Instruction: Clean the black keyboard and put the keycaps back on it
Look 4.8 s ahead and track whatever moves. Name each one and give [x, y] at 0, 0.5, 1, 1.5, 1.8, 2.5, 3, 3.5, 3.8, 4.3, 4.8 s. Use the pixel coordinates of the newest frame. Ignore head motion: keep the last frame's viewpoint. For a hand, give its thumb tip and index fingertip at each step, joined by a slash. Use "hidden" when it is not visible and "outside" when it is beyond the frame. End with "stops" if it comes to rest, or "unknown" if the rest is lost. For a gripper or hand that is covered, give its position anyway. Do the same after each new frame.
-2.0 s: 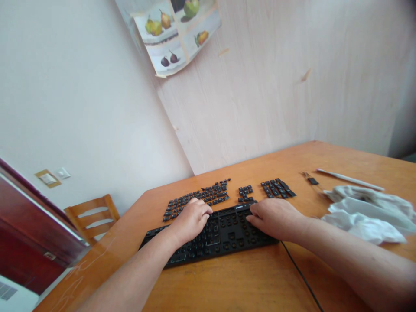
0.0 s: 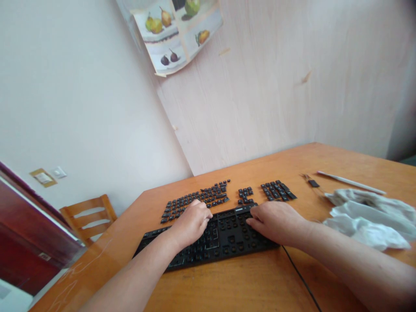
small black keycap: [216, 185] [216, 185] [216, 185] [216, 185] [216, 184] [215, 182] [213, 189] [213, 215] stops
left hand: [209, 218]/[211, 225] [200, 221]/[212, 220] [205, 195]/[208, 195] [212, 184]/[213, 183] [214, 185]/[215, 183] [214, 183]/[216, 186] [213, 190]/[213, 193] [211, 215]/[213, 217] [213, 214]/[214, 217] stops

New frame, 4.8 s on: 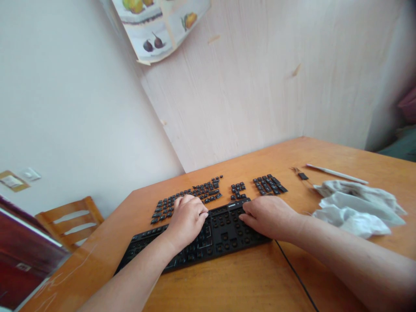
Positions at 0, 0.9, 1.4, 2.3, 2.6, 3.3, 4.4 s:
left hand: [207, 214]/[208, 218] [200, 217]/[209, 217] [185, 189]/[187, 188] [142, 209]/[144, 207] [118, 230]/[120, 227] [133, 229]/[138, 230] [137, 228]/[140, 230]
right hand: [242, 214]/[253, 219] [243, 214]/[252, 219] [243, 215]/[253, 220] [243, 214]/[257, 220] [242, 202]/[255, 210] [239, 192]/[245, 197] [216, 180]/[218, 180]

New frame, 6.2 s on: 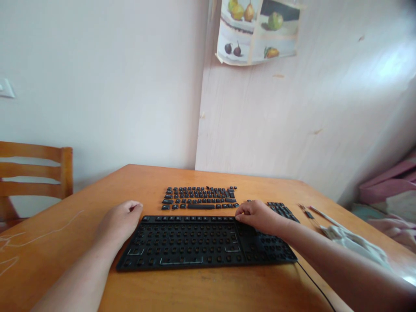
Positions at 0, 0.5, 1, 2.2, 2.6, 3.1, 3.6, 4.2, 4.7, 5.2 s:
left hand: [141, 205]/[141, 209] [151, 204]/[151, 207] [155, 207]/[155, 212] stops
right hand: [239, 218]/[239, 221] [239, 217]/[238, 220] [239, 218]/[238, 221] [240, 220]/[238, 221] [239, 220]/[238, 221] [247, 218]/[239, 218] [248, 215]/[239, 215] [235, 188]/[234, 188] stops

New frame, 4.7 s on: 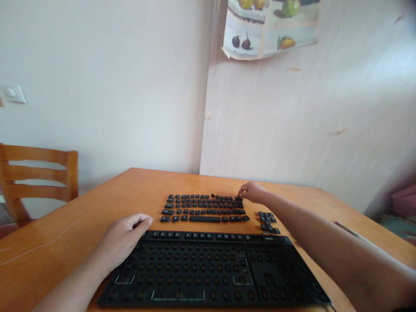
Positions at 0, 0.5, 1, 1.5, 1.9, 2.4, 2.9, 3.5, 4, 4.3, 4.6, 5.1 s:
small black keycap: [239, 195] [241, 195] [254, 237] stops
small black keycap: [244, 197] [244, 197] [244, 197] [244, 197] [244, 197] [244, 197] [244, 197] [244, 197] [244, 196] [246, 197] [256, 222] [262, 238]
right hand: [241, 196]/[240, 196] [242, 196]/[242, 198] [258, 236]/[256, 237] [259, 238]/[258, 240] [261, 237]/[256, 239] [260, 240]/[257, 241] [266, 243]/[258, 245] [256, 203]/[253, 203] [246, 196]/[245, 196] [248, 198]/[247, 199] [259, 221]/[257, 222] [266, 239]/[263, 240]

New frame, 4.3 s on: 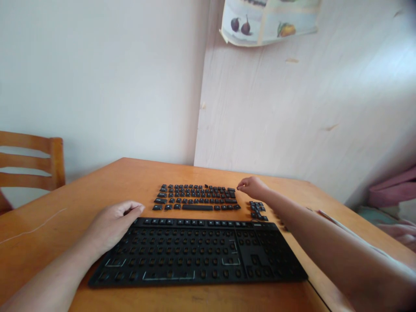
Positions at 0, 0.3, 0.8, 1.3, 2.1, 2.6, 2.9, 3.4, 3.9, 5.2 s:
small black keycap: [238, 188] [246, 210] [251, 225] [250, 227] [250, 229] [250, 230] [250, 231] [253, 231] [252, 228] [250, 228]
right hand: [240, 189]/[239, 190] [248, 210]/[247, 211] [254, 226]/[252, 227] [255, 226]/[255, 230] [252, 226]/[255, 231] [263, 238]/[250, 220] [261, 238]/[249, 219] [261, 226]/[250, 220] [253, 224]/[249, 224] [253, 227]/[250, 224]

